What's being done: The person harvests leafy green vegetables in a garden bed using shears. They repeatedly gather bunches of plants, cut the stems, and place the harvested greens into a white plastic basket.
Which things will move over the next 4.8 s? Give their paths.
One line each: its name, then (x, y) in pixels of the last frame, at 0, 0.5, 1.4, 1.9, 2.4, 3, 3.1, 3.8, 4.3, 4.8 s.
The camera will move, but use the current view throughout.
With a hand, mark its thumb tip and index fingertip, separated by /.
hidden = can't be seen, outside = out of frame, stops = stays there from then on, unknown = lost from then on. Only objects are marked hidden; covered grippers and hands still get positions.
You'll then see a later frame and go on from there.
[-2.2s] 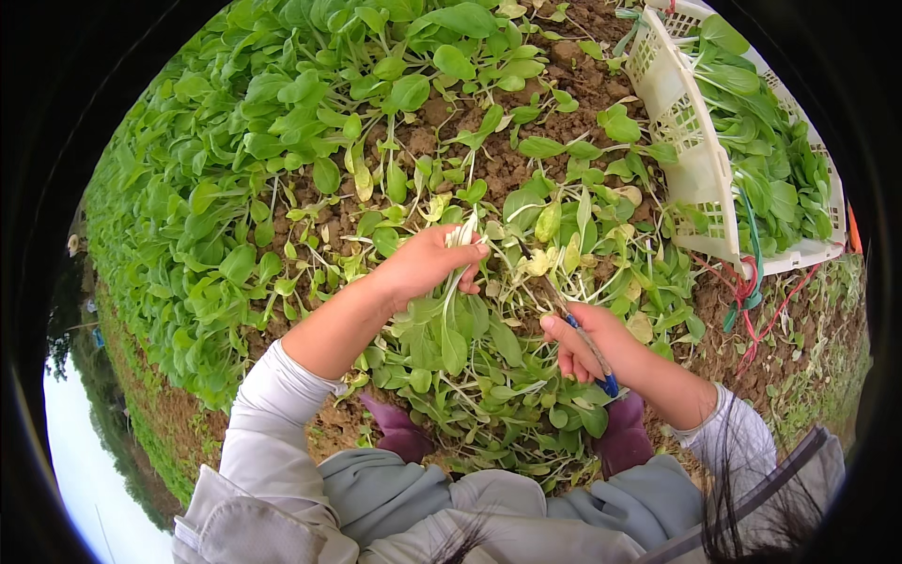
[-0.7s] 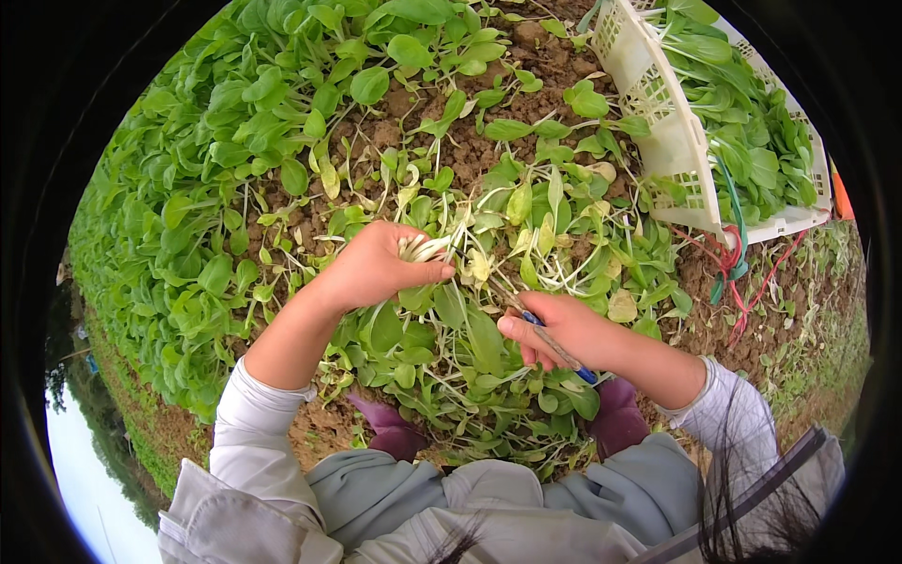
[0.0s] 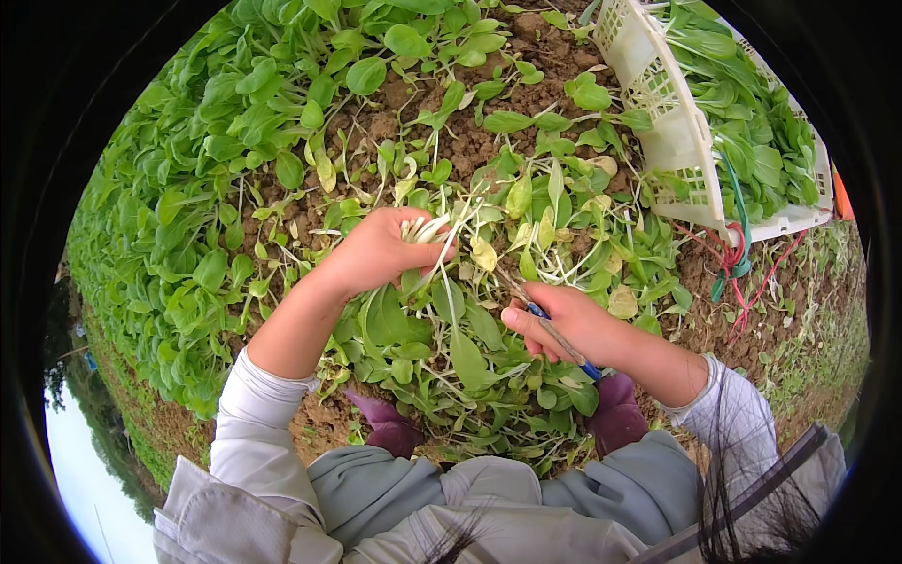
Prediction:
blue-handled shears: (534, 310) (537, 317) (555, 272) (546, 283) (551, 277) (560, 287) (564, 310) (595, 347) (591, 353) (581, 336)
bunch of leafy greens with white stems: (406, 285) (405, 290) (407, 275) (434, 278) (422, 269) (374, 227) (375, 221) (335, 203) (261, 132) (285, 192)
left hand: (450, 252)/(447, 245) (454, 269)/(454, 261) (455, 225)/(442, 227) (489, 245)/(471, 225) (460, 216)/(459, 219) (356, 153)/(373, 157) (358, 149)/(374, 154) (375, 166)/(366, 160) (315, 113)/(317, 112) (331, 150)/(320, 153)
right hand: (503, 313)/(518, 325) (509, 326)/(527, 334) (528, 272)/(533, 307) (520, 281)/(529, 313) (526, 268)/(533, 308) (536, 288)/(545, 310) (536, 323)/(563, 337) (595, 373)/(618, 340) (587, 377)/(610, 346) (564, 357)/(584, 333)

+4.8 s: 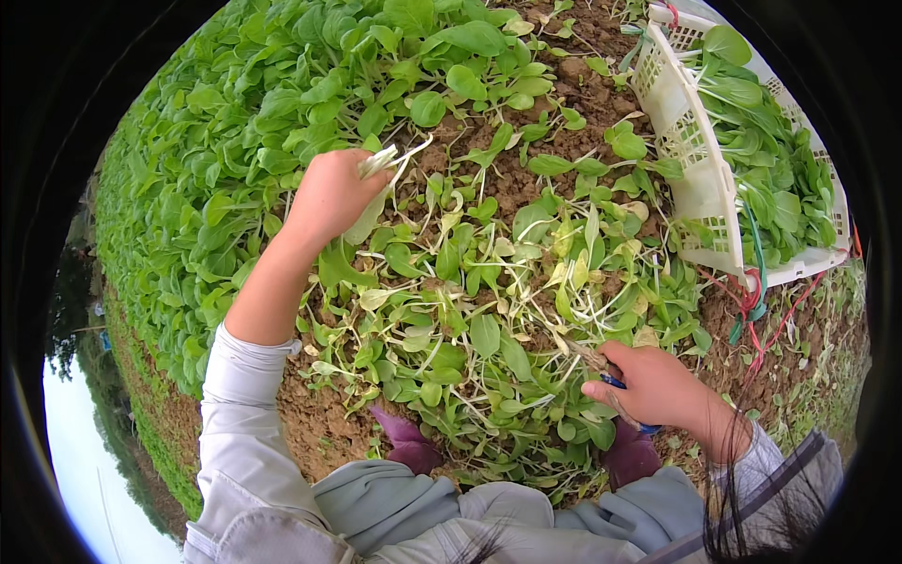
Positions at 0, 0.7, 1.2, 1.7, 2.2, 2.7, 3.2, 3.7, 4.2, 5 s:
blue-handled shears: (606, 372) (578, 333) (569, 339) (574, 330) (587, 328) (586, 339) (559, 342) (599, 318) (571, 327) (584, 310)
bunch of leafy greens with white stems: (338, 211) (444, 320) (445, 308) (448, 326) (317, 157) (290, 163) (425, 323) (438, 277) (460, 297) (459, 292)
left hand: (386, 177)/(375, 179) (506, 290)/(495, 286) (492, 270)/(479, 264) (500, 294)/(490, 286) (372, 162)/(373, 155) (351, 162)/(349, 160) (479, 287)/(478, 284) (428, 198)/(450, 196) (454, 220)/(477, 222) (446, 210)/(465, 212)
right hand: (589, 390)/(609, 369) (551, 337)/(564, 352) (545, 338)/(555, 363) (555, 330)/(558, 359) (569, 329)/(569, 353) (565, 345)/(572, 361) (533, 348)/(547, 359) (576, 317)/(567, 325) (543, 327)/(550, 337) (559, 306)/(554, 334)

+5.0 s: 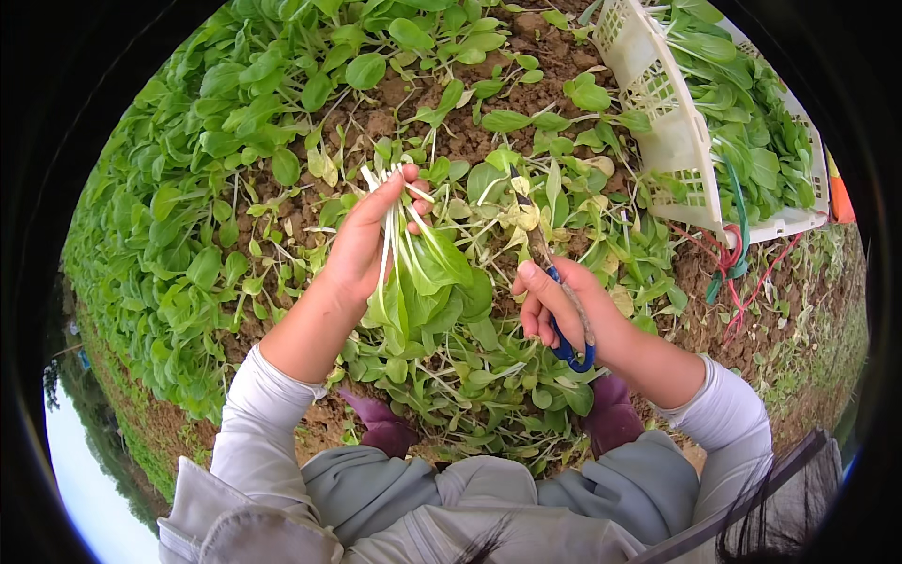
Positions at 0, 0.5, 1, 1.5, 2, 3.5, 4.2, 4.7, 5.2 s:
blue-handled shears: (550, 271) (557, 295) (542, 248) (581, 234) (544, 231) (608, 164) (588, 164) (588, 179) (557, 234)
bunch of leafy greens with white stems: (413, 259) (381, 218) (405, 189) (424, 192) (426, 187) (445, 253) (434, 242) (447, 218) (253, 152)
left hand: (394, 173)/(414, 174) (335, 138)/(351, 148) (364, 139)/(380, 151) (381, 145)/(403, 152) (374, 147)/(392, 154) (474, 203)/(467, 200) (454, 192)/(445, 190) (437, 155)/(444, 163) (304, 137)/(308, 134)
right hand: (522, 267)/(519, 298) (526, 300)/(531, 306) (530, 285)/(549, 231) (535, 255)/(549, 233) (521, 271)/(552, 222) (558, 179)/(587, 173) (538, 189)/(567, 174) (534, 206)/(559, 197) (545, 262)/(562, 239)

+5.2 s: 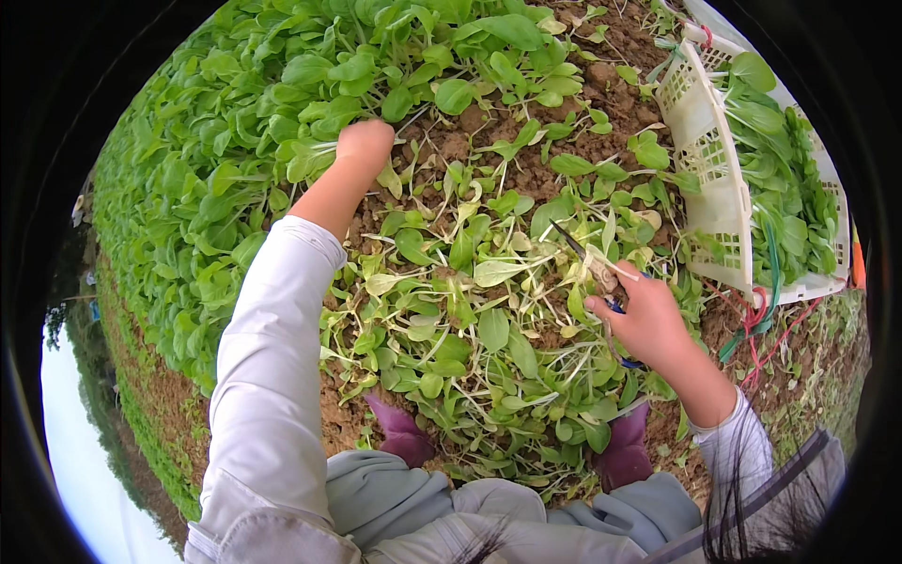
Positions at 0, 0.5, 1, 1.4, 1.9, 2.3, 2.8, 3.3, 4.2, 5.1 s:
blue-handled shears: (606, 278) (611, 313) (563, 335) (563, 334) (574, 338) (580, 332) (580, 342) (558, 342) (585, 346) (585, 335)
bunch of leafy greens with white stems: (318, 149) (336, 187) (432, 309) (438, 316) (415, 276) (321, 123) (357, 218) (440, 328) (456, 260) (468, 233)
left hand: (372, 145)/(376, 143) (389, 171)/(376, 172) (490, 276)/(484, 274) (501, 286)/(488, 283) (457, 250)/(441, 243) (374, 131)/(379, 127) (399, 205)/(392, 203) (502, 295)/(498, 299) (415, 179)/(427, 180) (422, 169)/(437, 177)
right hand: (592, 302)/(609, 283) (583, 326)/(591, 308) (545, 340)/(553, 356) (544, 339)/(556, 360) (559, 343)/(572, 362) (565, 338)/(570, 352) (563, 350)/(566, 359) (539, 347)/(554, 361) (561, 352)/(564, 340) (562, 346)/(565, 335)

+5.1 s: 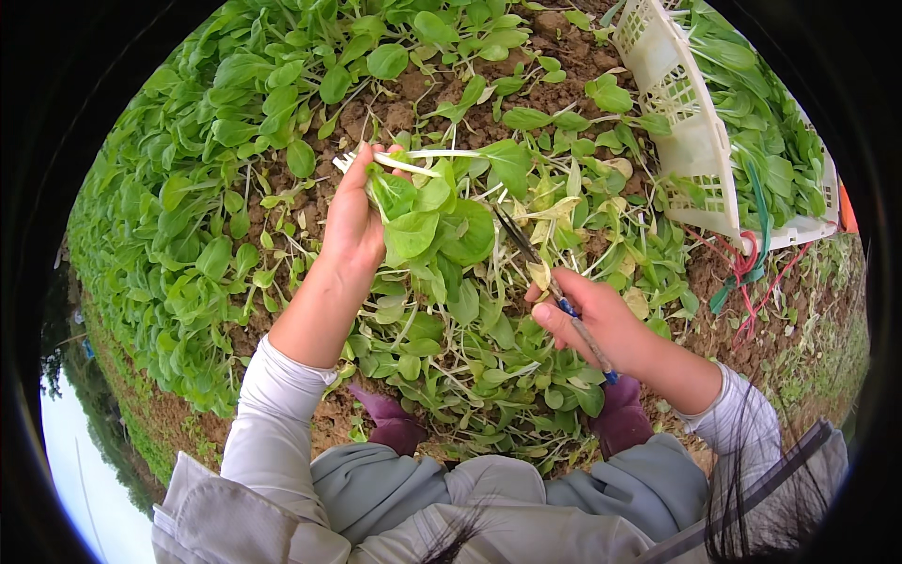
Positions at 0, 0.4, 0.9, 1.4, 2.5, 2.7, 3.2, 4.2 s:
blue-handled shears: (558, 299) (547, 284) (531, 272) (548, 276) (562, 301) (565, 302) (538, 307) (570, 261)
bunch of leafy greens with white stems: (420, 204) (419, 201) (408, 185) (390, 179) (261, 119) (247, 138) (377, 276) (403, 238)
left hand: (362, 146)/(380, 151) (355, 148)/(373, 152) (333, 146)/(352, 145) (325, 144)/(341, 146) (313, 116)/(313, 111) (312, 132)/(310, 125) (422, 226)/(425, 223) (372, 159)/(387, 158)
right hand: (533, 313)/(537, 300) (519, 306)/(542, 257) (501, 280)/(515, 280) (525, 285)/(533, 298) (544, 317)/(549, 314) (546, 317)/(550, 313) (514, 324)/(524, 316) (549, 288)/(560, 263)

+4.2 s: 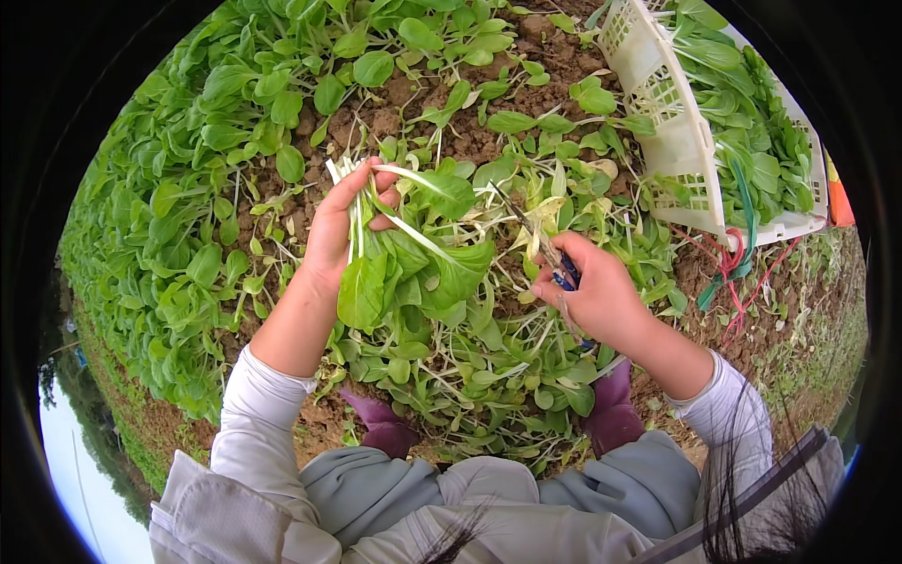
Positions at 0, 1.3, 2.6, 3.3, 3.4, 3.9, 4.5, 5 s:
blue-handled shears: (555, 262) (575, 246) (541, 291) (553, 252) (561, 246) (567, 243) (537, 185) (737, 93)
bunch of leafy greens with white stems: (390, 243) (259, 122) (303, 211) (408, 249) (399, 233) (399, 241) (502, 178) (749, 88)
left hand: (359, 165)/(374, 163) (320, 105)/(320, 100) (359, 173)/(356, 171) (387, 185)/(396, 185) (358, 164)/(370, 162) (346, 151)/(356, 154) (498, 134)/(490, 111) (597, 49)/(570, 14)
right hand: (535, 289)/(545, 264) (550, 261)/(560, 253) (518, 300)/(525, 296) (530, 250)/(526, 272) (540, 245)/(533, 262) (557, 280)/(588, 247) (498, 223)/(539, 169) (724, 113)/(740, 87)

